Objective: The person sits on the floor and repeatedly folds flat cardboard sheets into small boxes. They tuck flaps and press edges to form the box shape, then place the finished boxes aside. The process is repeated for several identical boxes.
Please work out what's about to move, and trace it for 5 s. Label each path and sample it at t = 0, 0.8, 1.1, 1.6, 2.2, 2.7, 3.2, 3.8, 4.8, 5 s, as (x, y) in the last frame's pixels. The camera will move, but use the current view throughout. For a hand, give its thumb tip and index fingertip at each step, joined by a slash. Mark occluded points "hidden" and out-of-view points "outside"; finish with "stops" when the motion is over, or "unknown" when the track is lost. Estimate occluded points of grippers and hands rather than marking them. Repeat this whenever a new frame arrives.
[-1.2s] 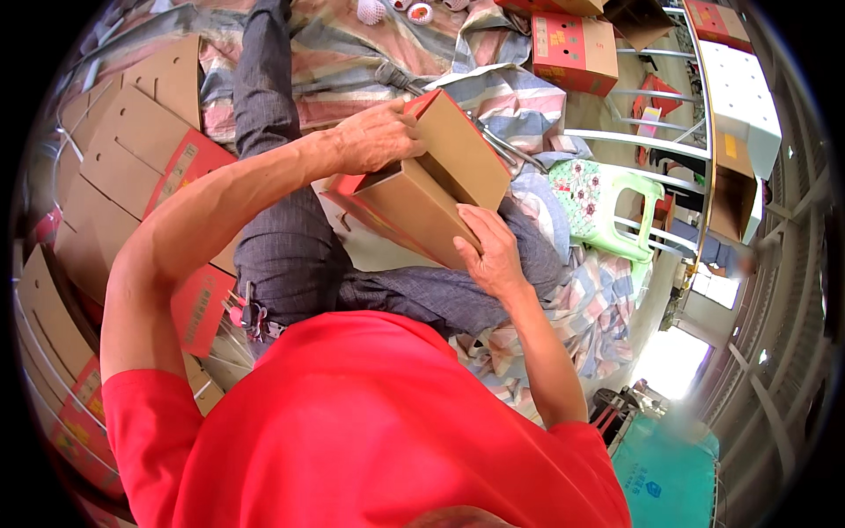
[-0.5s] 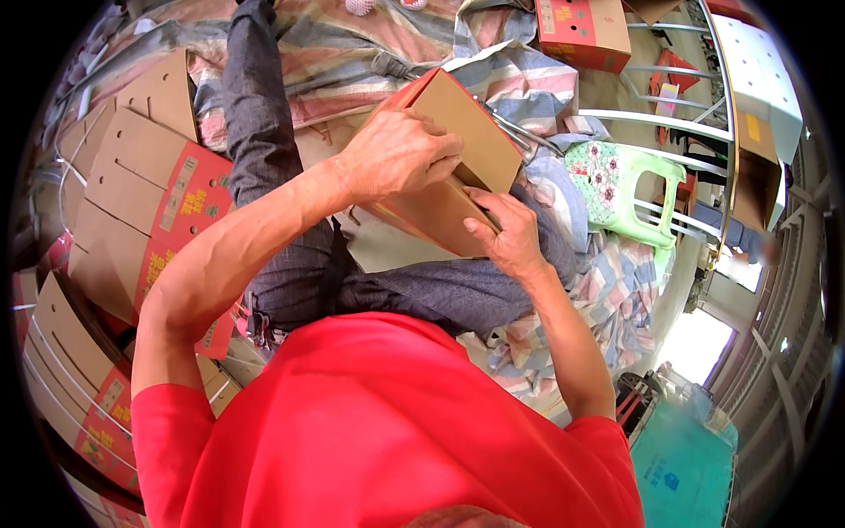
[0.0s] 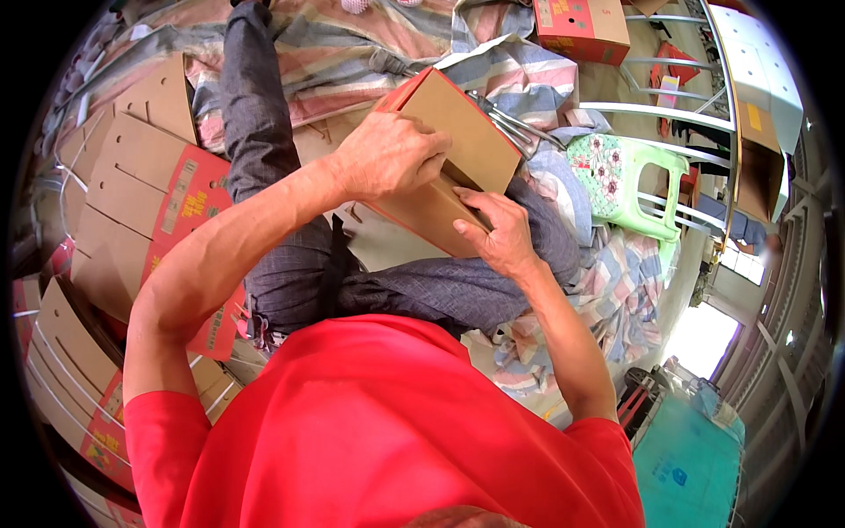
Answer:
red and brown cardboard box with dividers: (433, 164) (433, 161) (426, 171) (433, 177) (432, 147) (398, 134) (403, 141) (397, 148) (406, 145) (399, 133)
left hand: (434, 157)/(426, 152) (428, 124)/(411, 74) (422, 147)/(400, 87) (380, 133)/(358, 132) (361, 127)/(360, 89) (381, 214)/(388, 208) (380, 158)/(383, 123) (367, 164)/(376, 131) (343, 173)/(323, 132) (331, 161)/(338, 150)
right hand: (456, 222)/(464, 193) (485, 166)/(520, 161) (489, 170)/(517, 164) (517, 192)/(525, 183) (500, 163)/(479, 161) (539, 141)/(527, 136) (462, 153)/(453, 156) (455, 151)/(461, 149) (477, 166)/(475, 166) (488, 141)/(492, 113)

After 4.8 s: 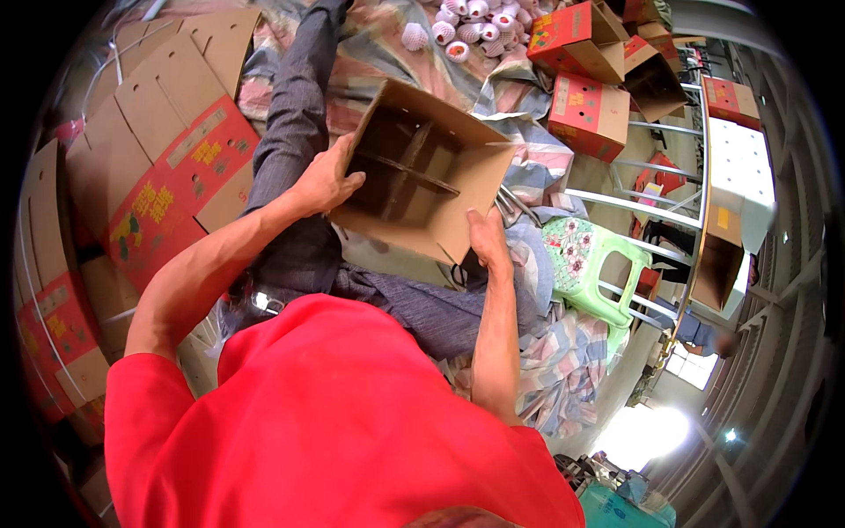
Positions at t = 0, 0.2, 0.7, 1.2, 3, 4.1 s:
red and brown cardboard box with dividers: (420, 172) (421, 158) (433, 135) hidden hidden hidden
left hand: (360, 175)/(356, 134) (354, 161)/(361, 155) (362, 192)/(374, 174) (674, 102)/(687, 69) (248, 249)/(239, 245) (195, 240)/(199, 238)
right hand: (472, 210)/(468, 211) (492, 186)/(501, 166) (599, 196)/(603, 189) (545, 136)/(555, 137) (463, 268)/(470, 265) (476, 252)/(491, 240)

